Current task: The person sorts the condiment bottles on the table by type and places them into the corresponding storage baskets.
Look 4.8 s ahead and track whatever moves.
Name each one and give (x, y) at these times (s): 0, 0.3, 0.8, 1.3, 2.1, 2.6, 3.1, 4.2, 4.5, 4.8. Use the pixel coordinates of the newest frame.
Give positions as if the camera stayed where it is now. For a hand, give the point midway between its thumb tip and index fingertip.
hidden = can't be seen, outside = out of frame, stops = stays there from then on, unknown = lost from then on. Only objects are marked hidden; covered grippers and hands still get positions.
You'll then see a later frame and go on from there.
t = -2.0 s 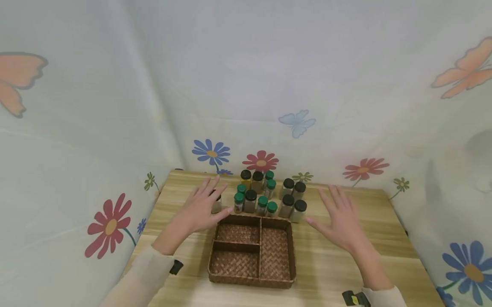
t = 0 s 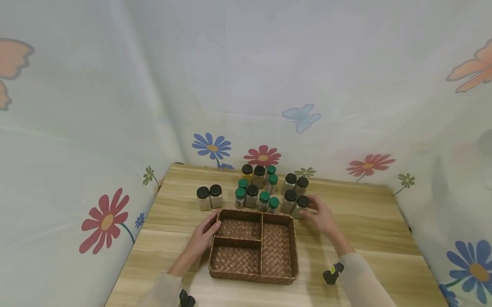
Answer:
black-capped spice jar: (301, 206) (301, 206) (300, 206) (303, 209) (309, 204) (293, 207) (279, 217) (270, 227) stops
right hand: (296, 202) (295, 203) (294, 204) (297, 205) (303, 201) (288, 204) (273, 214) (263, 222) stops

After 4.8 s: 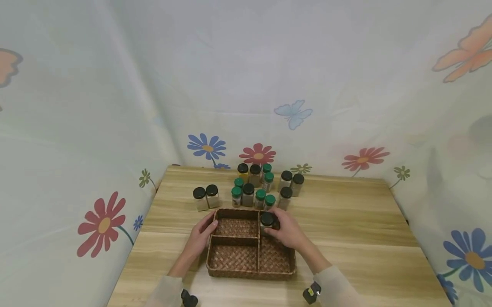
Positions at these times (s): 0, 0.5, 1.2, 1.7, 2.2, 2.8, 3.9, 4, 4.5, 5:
right hand: (260, 220) (260, 220) (264, 217) (277, 209) (288, 204) (287, 199) (281, 194) stops

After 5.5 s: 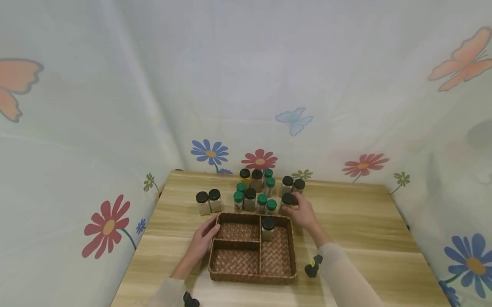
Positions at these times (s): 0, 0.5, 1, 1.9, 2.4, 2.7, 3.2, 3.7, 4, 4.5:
black-capped spice jar: (286, 203) (287, 202) (286, 204) (283, 225) stops
right hand: (280, 200) (281, 199) (279, 201) (275, 221) stops

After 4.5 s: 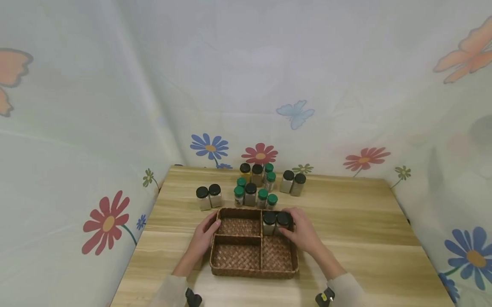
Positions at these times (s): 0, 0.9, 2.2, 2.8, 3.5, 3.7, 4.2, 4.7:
black-capped jar of brown spice: (298, 184) (298, 184) (298, 184) (297, 189) (299, 194) (299, 193) (301, 200) (288, 223)
right hand: (275, 218) (278, 213) (294, 178) (291, 183) (292, 190) (292, 190) (294, 196) (281, 219)

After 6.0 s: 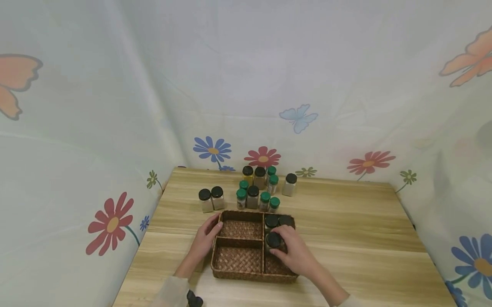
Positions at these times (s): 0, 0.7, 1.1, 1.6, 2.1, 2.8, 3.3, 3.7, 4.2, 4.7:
right hand: (264, 239) (265, 238) (265, 238) (264, 237) (264, 235) (272, 236) (296, 219) (296, 201) (291, 183) (290, 179)

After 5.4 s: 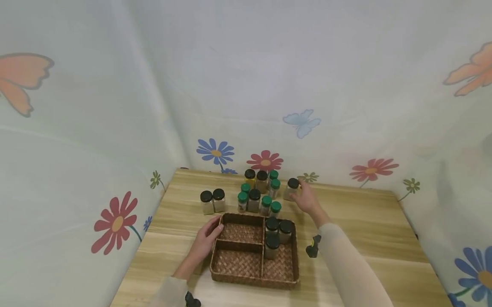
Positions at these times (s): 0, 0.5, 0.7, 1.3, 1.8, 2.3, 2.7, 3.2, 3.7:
black-capped jar of white seasoning: (291, 188) (291, 189) (292, 190) (291, 190) (295, 190) (294, 192) (293, 209) (294, 235) (289, 243)
right hand: (289, 185) (287, 184) (287, 184) (287, 185) (288, 187) (288, 189) (287, 204) (287, 228) (282, 236)

